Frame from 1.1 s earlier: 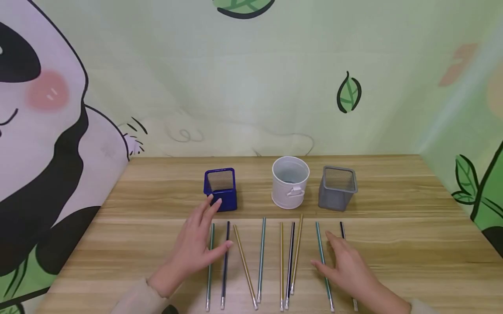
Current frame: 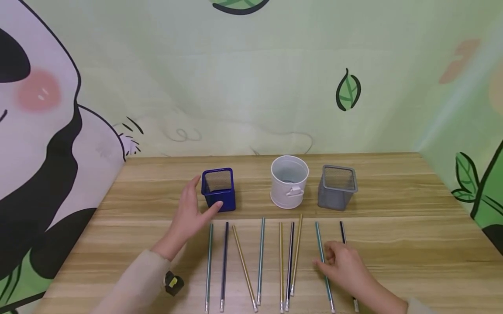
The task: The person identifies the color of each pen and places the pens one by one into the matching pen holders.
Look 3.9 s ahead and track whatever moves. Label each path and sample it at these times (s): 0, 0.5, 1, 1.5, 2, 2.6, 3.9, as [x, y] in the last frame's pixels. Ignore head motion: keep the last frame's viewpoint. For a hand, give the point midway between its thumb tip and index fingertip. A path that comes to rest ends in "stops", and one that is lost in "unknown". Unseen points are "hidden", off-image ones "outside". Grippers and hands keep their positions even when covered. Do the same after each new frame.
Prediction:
teal pencil: [325, 266] [325, 266] [324, 266] [324, 265] [324, 265] [325, 262] [327, 253]

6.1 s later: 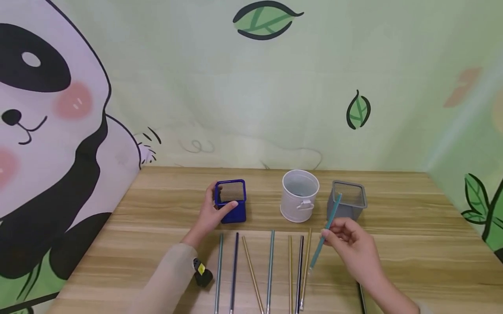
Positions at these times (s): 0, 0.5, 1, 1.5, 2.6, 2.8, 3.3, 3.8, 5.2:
teal pencil: [325, 233] [312, 216] [294, 202] [272, 182] [250, 176] [249, 180] [250, 185] [247, 192] [242, 201]
right hand: [316, 225] [303, 213] [286, 201] [266, 183] [245, 176] [245, 179] [245, 183] [244, 187] [242, 194]

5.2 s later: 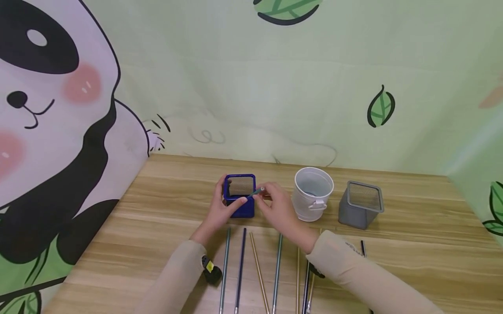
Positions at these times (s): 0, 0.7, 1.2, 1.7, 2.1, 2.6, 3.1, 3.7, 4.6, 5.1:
right hand: [252, 190] [261, 192] [268, 193] [273, 203] [277, 215] [280, 231] stops

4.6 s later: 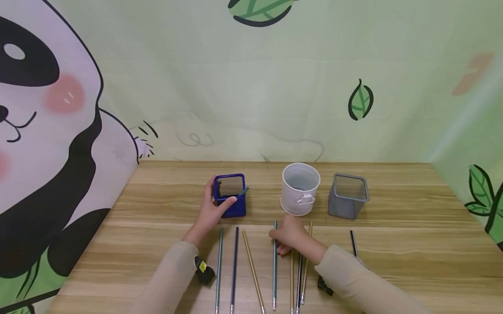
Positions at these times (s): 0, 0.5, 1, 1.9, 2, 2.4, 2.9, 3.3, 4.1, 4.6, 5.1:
teal pencil: [275, 265] [277, 265] [275, 261] [273, 249] [273, 246] [273, 230] [275, 205] [275, 186] [268, 175] [263, 178] [257, 183]
right hand: [270, 231] [271, 231] [270, 228] [268, 216] [269, 214] [274, 204] [279, 189] [282, 175] [275, 167] [268, 170] [261, 177]

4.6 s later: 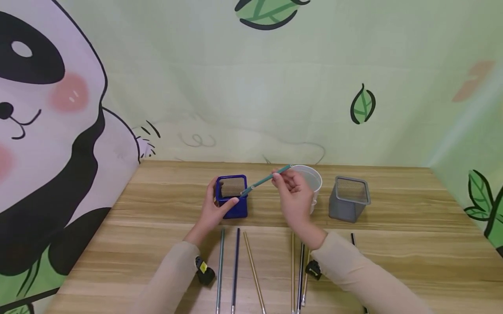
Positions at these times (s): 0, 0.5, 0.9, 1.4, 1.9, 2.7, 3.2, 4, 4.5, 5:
teal pencil: [266, 179] [260, 184] [255, 187] [249, 190] [246, 191] stops
right hand: [271, 172] [264, 178] [259, 181] [253, 184] [251, 187] [251, 192] [237, 206] [225, 234] [222, 249] [227, 250]

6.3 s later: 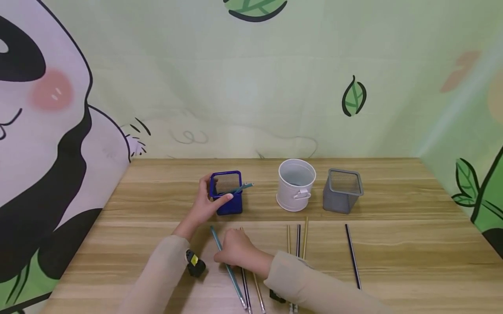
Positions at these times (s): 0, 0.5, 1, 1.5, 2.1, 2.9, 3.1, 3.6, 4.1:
teal pencil: [229, 267] [232, 268] [229, 259] [228, 237] [235, 208] [245, 174] [248, 170] stops
right hand: [223, 250] [226, 247] [222, 239] [225, 225] [232, 203] [242, 173] [245, 169] stops

